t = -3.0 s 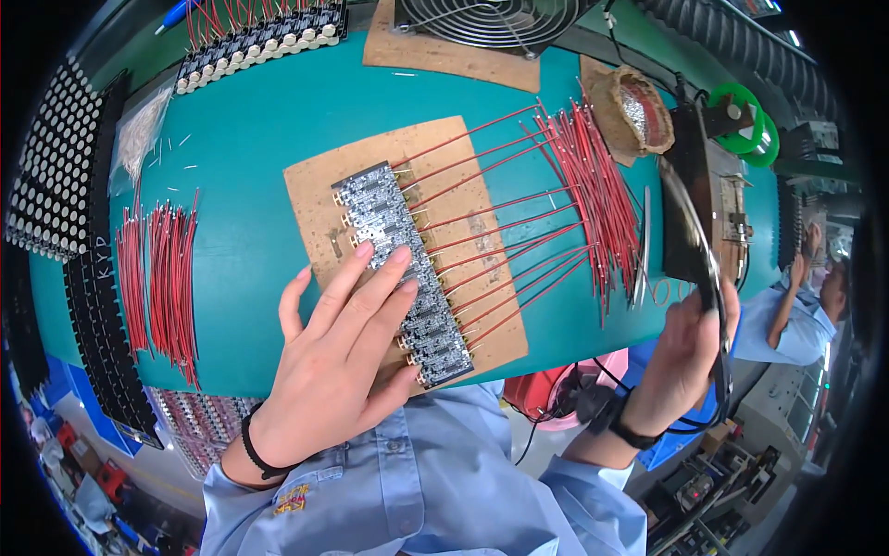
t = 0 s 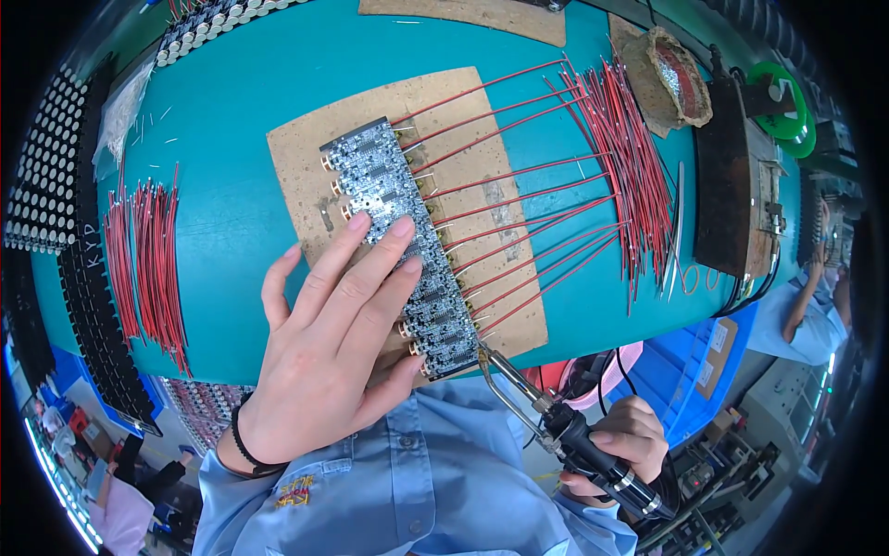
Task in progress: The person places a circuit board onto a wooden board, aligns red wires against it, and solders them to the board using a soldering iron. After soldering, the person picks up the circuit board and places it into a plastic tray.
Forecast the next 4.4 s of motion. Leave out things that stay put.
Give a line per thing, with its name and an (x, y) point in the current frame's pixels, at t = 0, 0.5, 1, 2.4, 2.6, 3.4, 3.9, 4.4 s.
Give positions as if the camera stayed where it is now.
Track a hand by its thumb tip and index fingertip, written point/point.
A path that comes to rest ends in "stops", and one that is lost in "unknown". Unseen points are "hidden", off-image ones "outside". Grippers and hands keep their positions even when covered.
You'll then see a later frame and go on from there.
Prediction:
soldering iron with black handle: (572, 435) (571, 436) (571, 436) (568, 332) (567, 328) (710, 252) (657, 314) (575, 348)
right hand: (539, 482)/(597, 434) (541, 486)/(598, 436) (539, 488)/(597, 439) (546, 395)/(601, 340) (543, 392)/(599, 337) (667, 310)/(717, 266) (652, 368)/(702, 314) (558, 421)/(608, 358)

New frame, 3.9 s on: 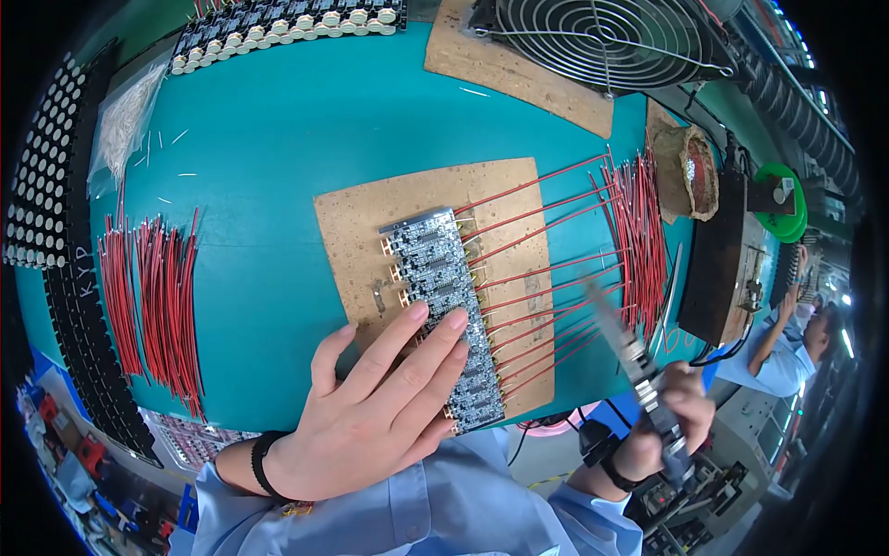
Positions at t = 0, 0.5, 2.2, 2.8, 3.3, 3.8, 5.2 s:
soldering iron with black handle: (647, 386) (579, 412) (714, 307) (581, 413) (574, 408) (579, 406) (572, 406)
right hand: (639, 430)/(682, 387) (562, 468)/(605, 422) (701, 319)/(725, 297) (564, 470)/(604, 417) (558, 463)/(596, 414) (570, 459)/(612, 409) (562, 469)/(592, 412)

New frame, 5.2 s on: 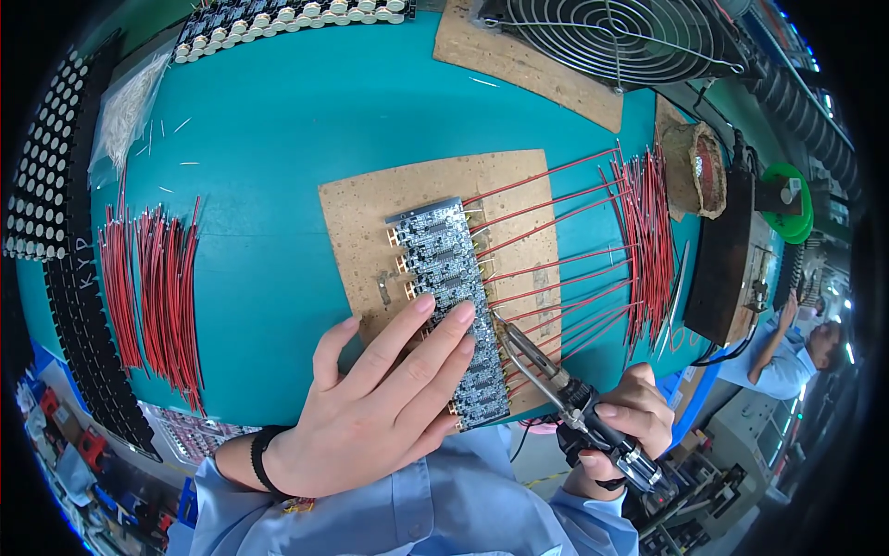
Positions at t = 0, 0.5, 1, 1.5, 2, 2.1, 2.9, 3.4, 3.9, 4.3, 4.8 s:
soldering iron with black handle: (578, 402) (576, 399) (691, 348) (721, 309) (646, 359) (639, 358) (628, 364) (638, 388) (658, 390) (655, 432) (638, 508)
circuit board strip with red wires: (453, 309) (453, 309) (453, 309) (453, 309) (453, 309) (453, 309) (453, 309) (440, 314) (170, 542) (138, 385) (142, 330)
right hand: (568, 466)/(598, 409) (561, 465)/(596, 407) (652, 411)/(694, 358) (703, 320)/(733, 290) (616, 434)/(662, 372) (609, 435)/(657, 372) (586, 401)/(637, 356) (605, 376)/(650, 352) (653, 356)/(681, 331) (660, 395)/(699, 366) (618, 480)/(665, 449)

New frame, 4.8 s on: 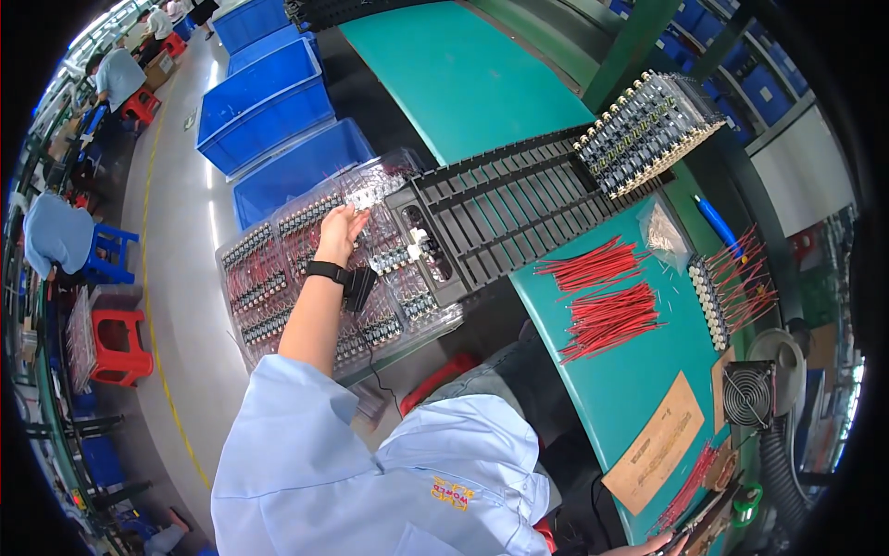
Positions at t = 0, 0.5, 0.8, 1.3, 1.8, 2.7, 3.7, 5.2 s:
soldering iron with black handle: (699, 525) (698, 517) (695, 523) (665, 544) (709, 541) (732, 509) stops
circuit board strip with red wires: (372, 196) (382, 223) hidden hidden hidden hidden hidden hidden
circuit board strip with red and black wires: (711, 302) (711, 302) (711, 302) (711, 302) (711, 302) (689, 283) (688, 295) (685, 426)
left hand: (350, 203)/(351, 205) (366, 227)/(358, 214) (408, 242)/(404, 230) (313, 202)/(299, 183) (717, 358)/(718, 342) (684, 244)/(680, 230) (670, 247)/(669, 241) (681, 396)/(681, 380)
right hand: (675, 534)/(691, 530) (682, 524)/(697, 520) (678, 532)/(693, 530) (657, 552)/(670, 550) outside/(712, 545) (760, 430)/(758, 403) (716, 348)/(717, 335) (671, 537)/(704, 494)

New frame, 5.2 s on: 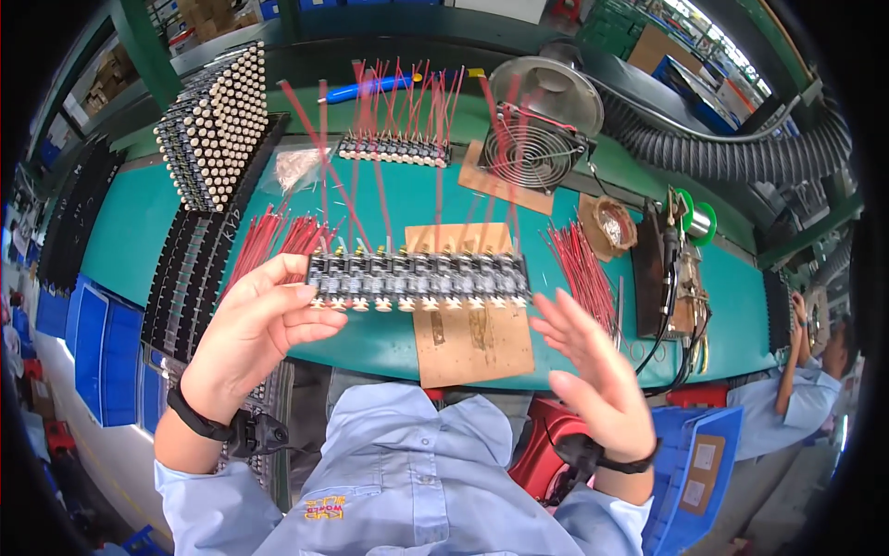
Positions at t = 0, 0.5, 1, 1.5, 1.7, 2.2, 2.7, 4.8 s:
circuit board strip with red and black wires: (417, 278) (354, 258) (364, 250) (423, 311) (436, 310) hidden hidden hidden
thin brown wooden board: (469, 309) (462, 310) (620, 385) (469, 427) (464, 404) (455, 384) (460, 381) (441, 290)
left hand: (308, 289)/(312, 272) (262, 285)/(269, 266) (268, 273)/(276, 259) (338, 330)/(343, 308) (351, 338)/(357, 317) (362, 340)/(370, 317) (368, 342)/(374, 319) (379, 319)/(373, 279)
right hand: (548, 385)/(554, 296) (453, 391)/(461, 338) (644, 463)/(657, 433) (578, 369)/(556, 345) (556, 358)/(538, 338) (551, 342)/(538, 333) (555, 340)/(543, 334) (541, 272)/(538, 269)

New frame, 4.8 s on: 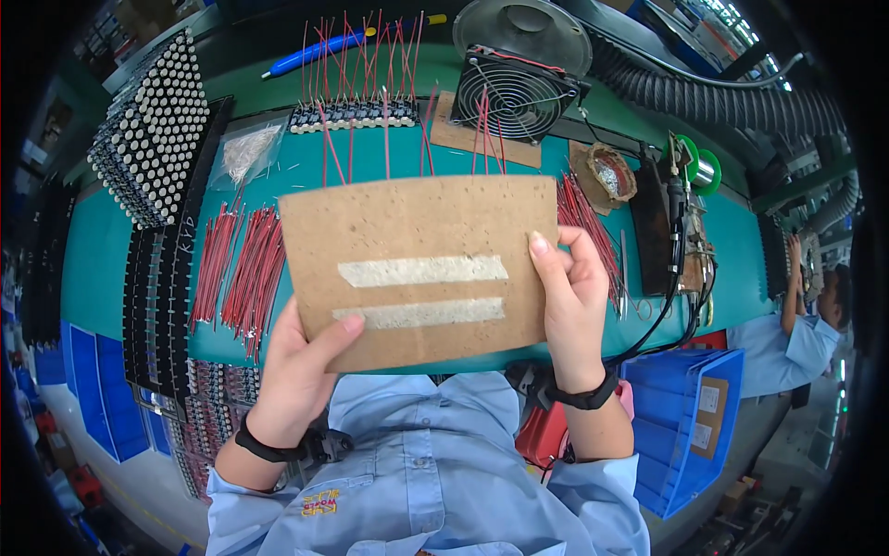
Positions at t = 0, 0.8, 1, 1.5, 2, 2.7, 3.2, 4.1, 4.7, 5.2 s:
soldering iron with black handle: (676, 197) (676, 197) (676, 197) (677, 206) (647, 246) (528, 267) (521, 266) (469, 199) (458, 201) (482, 184)
thin brown wooden board: (424, 270) (463, 297) (464, 291) (468, 289) (457, 284) stops
left hand: (357, 321)/(344, 271) (447, 371)/(468, 333) (454, 388)/(477, 333) (470, 400)/(459, 319) (464, 384)/(455, 317) (467, 381)/(456, 321) (464, 377)/(458, 329) (470, 375)/(459, 317) stops
right hand: (539, 240)/(534, 235) (507, 375)/(515, 362) (521, 373)/(532, 343) (689, 244)/(669, 219) (669, 288)/(672, 268) (541, 337)/(570, 293) (533, 340)/(561, 290) (502, 268)/(479, 244) (491, 256)/(468, 236) (503, 261)/(483, 225)

